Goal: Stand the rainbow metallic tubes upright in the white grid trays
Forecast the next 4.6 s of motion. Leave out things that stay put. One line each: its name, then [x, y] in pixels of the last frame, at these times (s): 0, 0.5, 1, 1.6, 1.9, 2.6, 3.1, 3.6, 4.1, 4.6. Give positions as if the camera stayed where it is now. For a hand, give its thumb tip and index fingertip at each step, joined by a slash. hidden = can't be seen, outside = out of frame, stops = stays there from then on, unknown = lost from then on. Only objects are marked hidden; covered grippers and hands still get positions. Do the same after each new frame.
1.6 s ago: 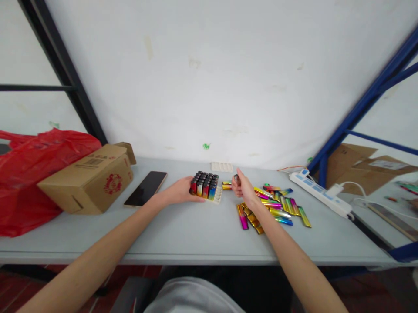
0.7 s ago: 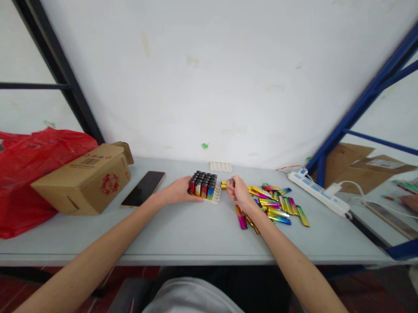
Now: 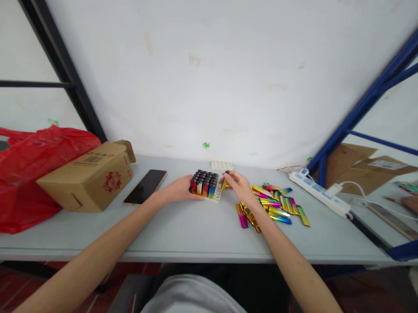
pink and gold metallic tube: hidden hidden hidden [236, 180] [241, 174] [235, 181] [235, 181] [233, 180] [222, 185] [221, 186]
right hand: [224, 175]/[223, 179] [220, 179]/[224, 179] [221, 185]/[220, 182] [235, 181]/[236, 182] [242, 167]/[243, 169] [233, 174]/[237, 187] [233, 173]/[236, 186] [233, 169]/[227, 177] [223, 180]/[224, 183] [223, 182]/[226, 186]

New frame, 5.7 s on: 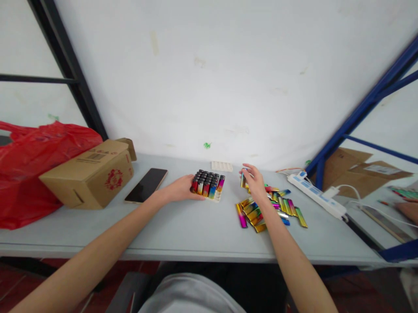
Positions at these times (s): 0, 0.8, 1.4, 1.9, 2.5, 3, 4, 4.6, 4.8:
blue and gold metallic tube: [244, 177] [242, 176] [238, 179] [238, 178] [225, 191] [219, 188] stops
right hand: [242, 170]/[242, 166] [235, 170]/[237, 179] [230, 174]/[236, 185] [230, 174]/[234, 183] [220, 183]/[227, 191] [216, 185]/[224, 191] [255, 199]/[256, 187] [240, 192]/[247, 181] unknown

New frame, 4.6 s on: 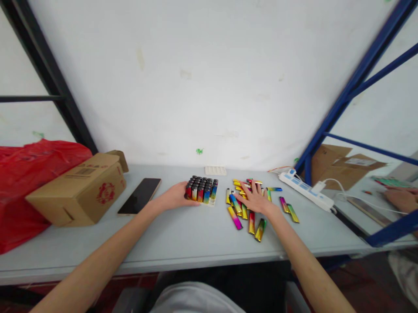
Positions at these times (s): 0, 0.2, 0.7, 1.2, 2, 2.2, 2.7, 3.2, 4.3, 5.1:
silver and gold metallic tube: hidden hidden hidden [245, 181] [236, 182] [234, 182] [233, 184] [232, 184] [215, 196] [213, 196]

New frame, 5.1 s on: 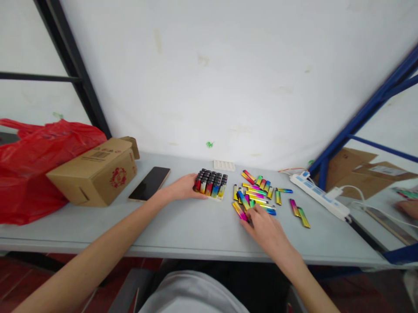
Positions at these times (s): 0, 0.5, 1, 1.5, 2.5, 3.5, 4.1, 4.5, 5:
white grid tray filled with rainbow tubes: [210, 185] [210, 185] [210, 184] [210, 185] [210, 184] [211, 185] [211, 186] [212, 181] [222, 169]
white grid tray: [225, 165] [225, 165] [225, 165] [225, 165] [225, 165] [225, 165] [222, 167] [234, 171] [217, 203]
magenta and gold metallic tube: [240, 212] [245, 183] [240, 176] [239, 182] [231, 193] [221, 192] [221, 193] [223, 186] [232, 174]
left hand: [207, 199]/[207, 183] [207, 199]/[206, 184] [208, 198]/[208, 184] [207, 199]/[207, 185] [208, 199]/[207, 184] [207, 199]/[208, 185] [203, 198]/[201, 187] [207, 192]/[200, 185] [218, 179]/[210, 174]
right hand: [245, 220]/[246, 220] [246, 176]/[246, 178] [231, 173]/[238, 185] [232, 178]/[240, 189] [225, 185]/[232, 196] [216, 193]/[227, 199] [229, 170]/[227, 170] [243, 184]/[242, 187] [227, 213]/[224, 213]

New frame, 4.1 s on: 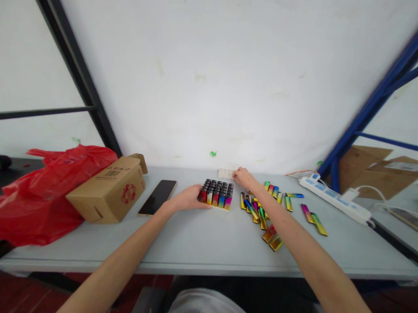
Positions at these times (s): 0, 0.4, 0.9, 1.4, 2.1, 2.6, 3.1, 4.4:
white grid tray filled with rainbow tubes: [217, 195] [218, 190] [228, 177] stops
white grid tray: [227, 174] [239, 178] [225, 212] [228, 211] [234, 203] [232, 208] stops
magenta and gold metallic tube: [228, 202] [230, 194] [238, 181] [238, 181] hidden hidden hidden hidden
blue and gold metallic tube: [251, 210] [251, 210] [251, 210] [249, 204] [243, 179] [240, 182] hidden [223, 193]
left hand: [211, 207]/[208, 196] [214, 201]/[207, 194] [225, 187]/[216, 183] [217, 220]/[214, 201] [225, 213]/[223, 199] [220, 222]/[221, 200] [221, 221]/[221, 200] [222, 219]/[220, 201]
right hand: [235, 177]/[233, 177] [249, 191]/[249, 194] [235, 222]/[233, 222] [250, 204]/[249, 202] [239, 179]/[238, 177] [240, 171]/[240, 190] unknown

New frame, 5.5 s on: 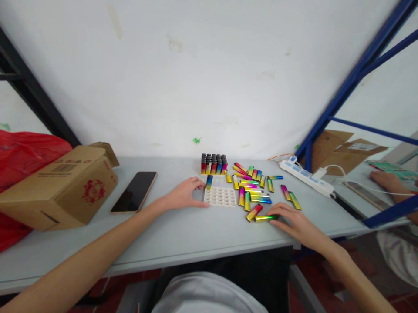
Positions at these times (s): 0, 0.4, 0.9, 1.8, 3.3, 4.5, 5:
green and gold metallic tube: [265, 218] [254, 171] [227, 173] [225, 178] [209, 186] stops
red and gold metallic tube: [254, 213] [254, 213] [254, 213] [254, 213] [254, 213] [225, 170] [227, 176]
right hand: [271, 220]/[266, 216] [253, 168]/[251, 171] [224, 162]/[228, 179] [223, 167]/[226, 184] [220, 188]/[225, 194] [223, 161]/[222, 168] [227, 166]/[225, 180]

